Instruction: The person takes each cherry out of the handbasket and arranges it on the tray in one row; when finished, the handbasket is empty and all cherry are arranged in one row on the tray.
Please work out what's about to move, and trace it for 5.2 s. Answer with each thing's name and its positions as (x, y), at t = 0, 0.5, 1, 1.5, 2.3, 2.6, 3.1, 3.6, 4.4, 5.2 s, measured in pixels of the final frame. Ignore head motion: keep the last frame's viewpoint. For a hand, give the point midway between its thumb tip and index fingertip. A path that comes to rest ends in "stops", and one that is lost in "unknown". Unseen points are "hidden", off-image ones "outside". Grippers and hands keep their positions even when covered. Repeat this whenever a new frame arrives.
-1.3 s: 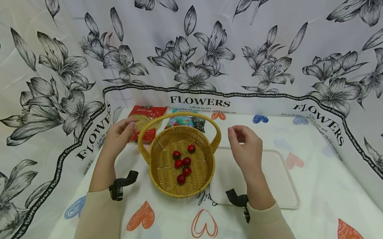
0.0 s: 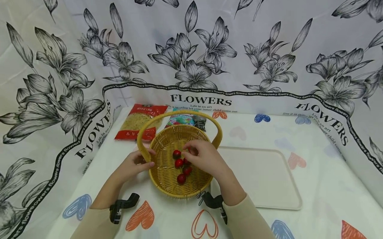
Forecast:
red cherry: (179, 163) (178, 163) (179, 165) (179, 163) (182, 149) (196, 144) (224, 133) (237, 127) (222, 143) hidden
right hand: (177, 153) (173, 161) (175, 166) (177, 165) (179, 152) (194, 147) (222, 136) (234, 129) (217, 144) (213, 150)

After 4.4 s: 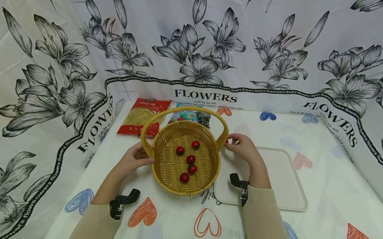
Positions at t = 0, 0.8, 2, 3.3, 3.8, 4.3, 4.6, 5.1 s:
red cherry: (227, 141) hidden (222, 149) stops
red cherry: (192, 169) (192, 169) (192, 169) (192, 169) (192, 169) (190, 166) (192, 160) (204, 153)
right hand: (222, 142) (217, 148) (232, 126) (186, 165) (187, 172) (183, 168) (185, 162) (198, 155)

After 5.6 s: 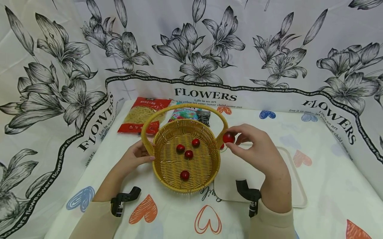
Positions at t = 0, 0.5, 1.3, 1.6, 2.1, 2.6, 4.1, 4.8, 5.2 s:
red cherry: (229, 138) (242, 132) (232, 144) stops
right hand: (223, 140) (237, 132) (228, 144) (226, 145) (227, 146) (230, 138) (196, 150) (186, 153) (184, 155)

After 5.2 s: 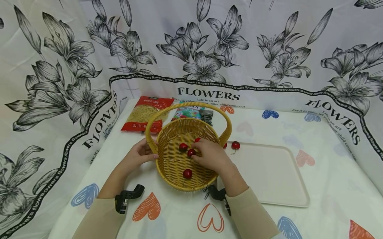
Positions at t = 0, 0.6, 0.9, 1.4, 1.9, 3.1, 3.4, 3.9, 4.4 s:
red cherry: (191, 153) (192, 155) (192, 156) (192, 156) (193, 150) (231, 138) (247, 133) (263, 130) (264, 133)
right hand: (187, 153) (187, 157) (189, 158) (189, 159) (189, 152) (228, 140) (245, 134) (261, 130) (262, 132)

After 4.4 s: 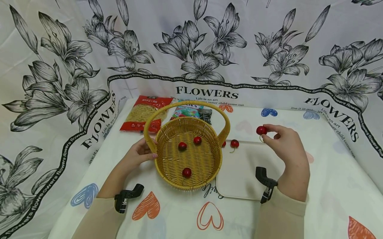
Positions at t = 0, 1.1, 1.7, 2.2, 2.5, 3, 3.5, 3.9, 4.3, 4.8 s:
red cherry: (262, 131) (252, 144) (248, 144) stops
right hand: (260, 130) (249, 145) (249, 141) (247, 131) (242, 128) (231, 132) (203, 144) (186, 157) (178, 167) (180, 177)

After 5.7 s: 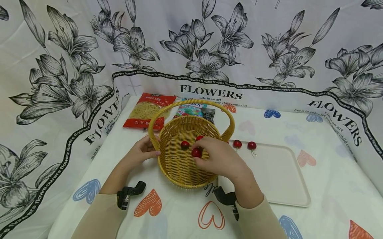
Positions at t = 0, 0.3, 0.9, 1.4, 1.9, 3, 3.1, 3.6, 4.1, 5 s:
red cherry: (197, 153) (205, 147) (228, 138) (241, 132) (239, 136) hidden hidden (226, 158) (226, 158) hidden
right hand: (190, 156) (198, 149) (223, 139) (236, 133) (234, 137) (219, 156) (219, 156) (226, 142) (231, 133) (196, 145)

